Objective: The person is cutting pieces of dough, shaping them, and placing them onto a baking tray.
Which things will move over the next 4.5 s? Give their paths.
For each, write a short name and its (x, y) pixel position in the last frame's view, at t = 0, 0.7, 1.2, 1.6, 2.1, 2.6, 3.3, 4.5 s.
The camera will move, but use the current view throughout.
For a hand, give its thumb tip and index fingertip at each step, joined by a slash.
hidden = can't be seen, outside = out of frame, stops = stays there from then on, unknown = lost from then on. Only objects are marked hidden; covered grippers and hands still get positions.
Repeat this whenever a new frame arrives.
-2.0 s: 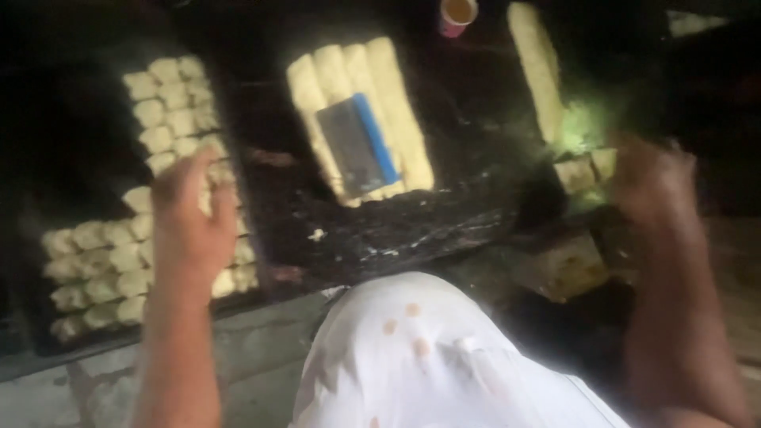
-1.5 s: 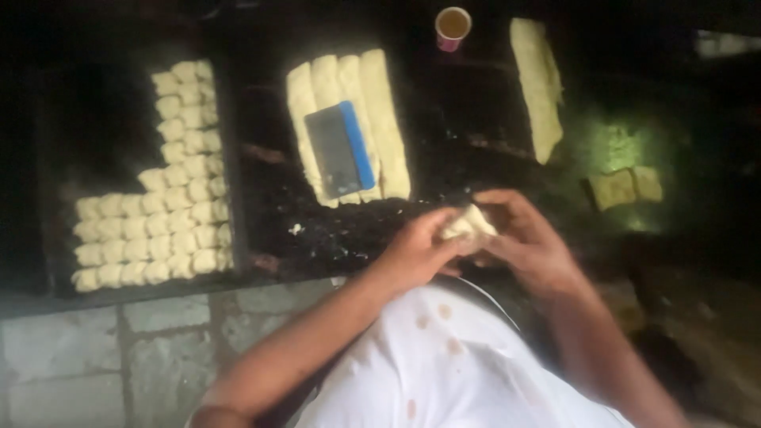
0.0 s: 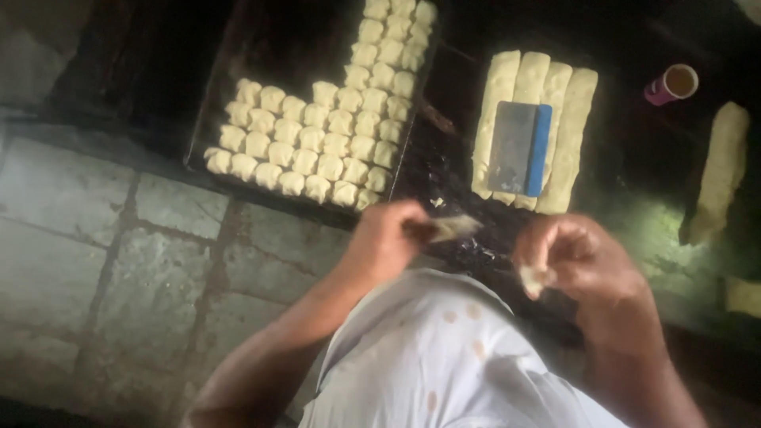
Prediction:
small dough piece: (452, 227) (451, 220) (468, 223) (469, 224) (380, 156) hidden hidden (291, 86)
left hand: (443, 239)/(432, 236) (452, 229)/(462, 220) (468, 232)/(463, 215) (428, 198)/(427, 165) (273, 167)/(271, 145) (294, 119)/(294, 119) (296, 56)/(304, 47) (507, 242)/(514, 238)
right hand: (541, 280)/(532, 265) (461, 221)/(471, 205) (488, 220)/(484, 202) (493, 220)/(491, 206) (412, 163)/(421, 144) (337, 89)/(339, 73) unknown

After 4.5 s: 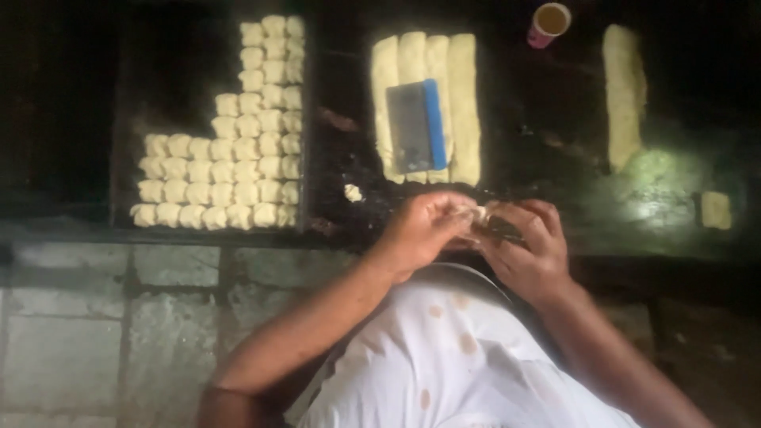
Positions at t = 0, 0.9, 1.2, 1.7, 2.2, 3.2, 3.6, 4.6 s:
small dough piece: (478, 218) (344, 222) (385, 215) (418, 216) (407, 208) (430, 229) (459, 218) (227, 67)
left hand: (466, 215)/(473, 210) (342, 229)/(337, 228) (375, 229)/(361, 224) (413, 215)/(420, 196) (408, 215)/(411, 197) (351, 205)/(349, 184) (369, 216)/(366, 200) (235, 252)/(233, 240)
right hand: (473, 242)/(484, 226) (427, 233)/(419, 205) (411, 217)/(406, 204) (428, 248)/(433, 225) (431, 230)/(429, 224) (440, 241)/(431, 223) (472, 208)/(471, 196) (253, 97)/(245, 65)

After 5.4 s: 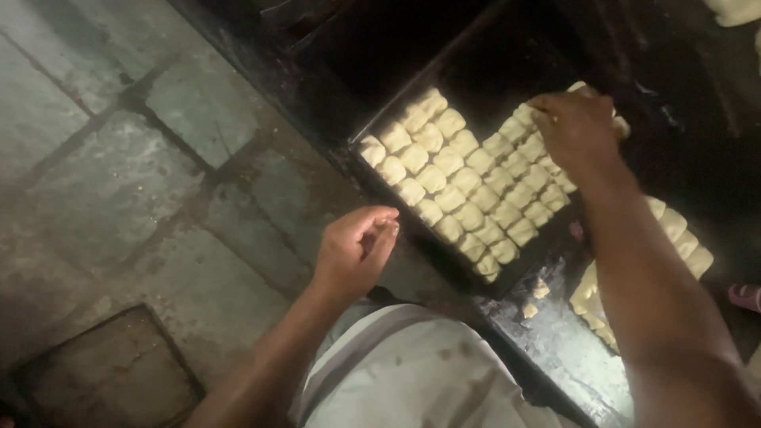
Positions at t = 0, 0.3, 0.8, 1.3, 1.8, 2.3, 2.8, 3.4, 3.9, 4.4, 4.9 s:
small dough piece: (549, 114) (531, 118) stops
small dough piece: outside outside outside outside outside (541, 305) (592, 352) (637, 369) (663, 392) (626, 361) (578, 346)
left hand: (395, 227)/(395, 214) (408, 228)/(407, 213) (469, 242)/(472, 226) (616, 353)/(627, 343) (590, 398)/(597, 381) (505, 290)/(513, 272) (557, 328)/(569, 321) (597, 341)/(608, 338) (615, 378)/(604, 370) (587, 346)/(598, 334) (552, 323)/(554, 283)
right hand: (538, 116)/(538, 103) (527, 115)/(531, 107) (595, 270)/(595, 259) outside outside/(623, 422) (536, 327)/(549, 304) (563, 343)/(573, 328) (579, 363)/(614, 361) (619, 365)/(618, 347) (569, 363)/(600, 356) (563, 324)/(576, 297)

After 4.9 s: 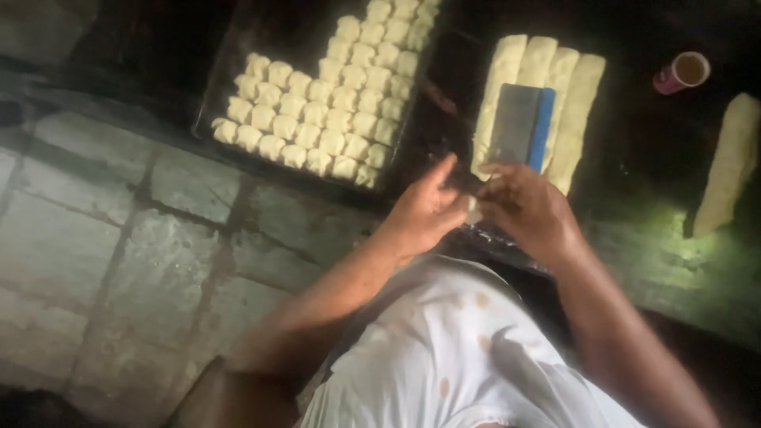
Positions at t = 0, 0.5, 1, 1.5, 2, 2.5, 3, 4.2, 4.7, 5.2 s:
dough scraper with blue handle: (522, 128) (522, 128) (522, 128) (522, 128) (522, 128) (509, 128) (497, 91) stops
long dough strip: (574, 121) (574, 121) (574, 121) (574, 121) (574, 121) (574, 121) (524, 233) (669, 266) (687, 262) (705, 258)
small dough piece: (473, 209) (462, 201) (372, 12) (377, 16) (369, 19) stops
left hand: (469, 205)/(460, 168) (354, 177)/(356, 158) (294, 195)/(298, 184) (290, 180)/(292, 171) (303, 189)/(305, 178) (404, 201)/(406, 192) (511, 205)/(525, 174) (592, 258)/(583, 259) (591, 258)/(591, 257) (588, 247)/(586, 232)
right hand: (481, 201)/(483, 170) (473, 198)/(479, 190) (389, 18)/(396, 3) (404, 4)/(405, 1) (568, 86)/(574, 81) (540, 84)/(547, 79) (554, 258)/(566, 224) (743, 304)/outside (674, 281)/(703, 264) (626, 274)/(648, 251)

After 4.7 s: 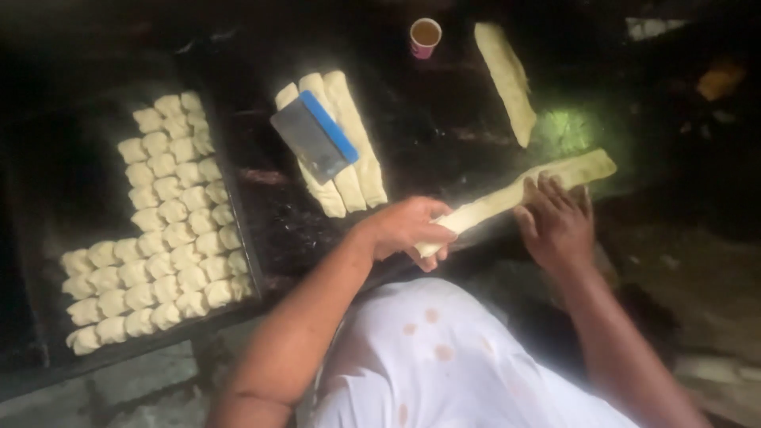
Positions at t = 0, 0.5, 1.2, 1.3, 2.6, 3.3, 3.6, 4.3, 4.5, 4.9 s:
dough scraper with blue handle: (314, 136) (314, 136) (314, 136) (314, 136) (361, 130) (467, 237) (520, 219) (632, 171) (630, 169) (659, 145)
left hand: (453, 236)/(458, 231) (453, 223)/(447, 208) (437, 225)/(426, 215) (430, 228)/(420, 225) (402, 274)/(396, 243) (387, 246)/(390, 243) (387, 246)/(386, 246) (382, 242)/(380, 240) (384, 241)/(383, 231) (382, 244)/(382, 234)
right hand: (527, 205)/(537, 179) (495, 221)/(499, 193) (449, 249)/(446, 226) (446, 251)/(440, 220) (369, 126)/(383, 90) (471, 228)/(485, 198) (521, 199)/(530, 178) (621, 153)/(620, 146) (637, 149)/(644, 145) (660, 138)/(667, 129)

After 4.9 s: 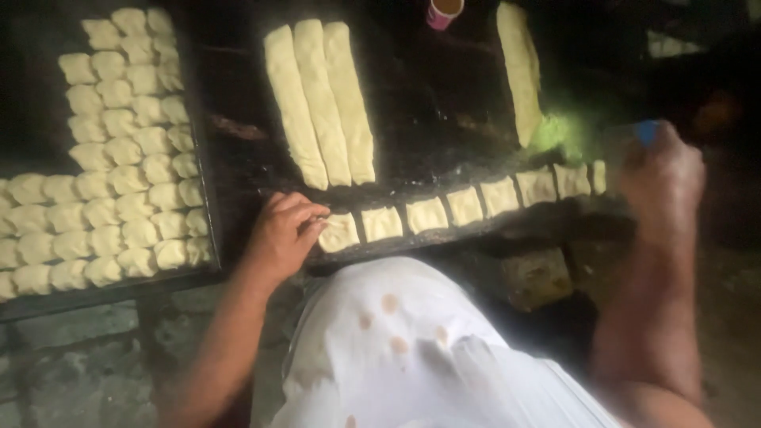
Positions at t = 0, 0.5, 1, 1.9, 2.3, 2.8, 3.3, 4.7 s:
dough scraper with blue handle: (628, 155) (302, 107) (263, 119) stops
small dough piece: (338, 232) (339, 226) (336, 192) (344, 215) (344, 202) (303, 207) (299, 194) (279, 194)
narrow dough end piece: (599, 177) (599, 177) (599, 177) (599, 177) (599, 177) (599, 177) (576, 164) hidden
left hand: (323, 223)/(325, 212) (336, 238)/(336, 223) (331, 198)/(337, 184) (341, 212)/(344, 212) (343, 220)/(341, 195) (307, 205)/(320, 190) (302, 200)/(300, 176) (287, 205)/(292, 184)
right hand: (632, 146)/(642, 138) (345, 153)/(347, 130) (350, 220)/(348, 206) (360, 202)/(357, 199) (355, 197)/(359, 184) (358, 232)/(355, 207) (583, 189)/(591, 176) (311, 223)/(291, 205)

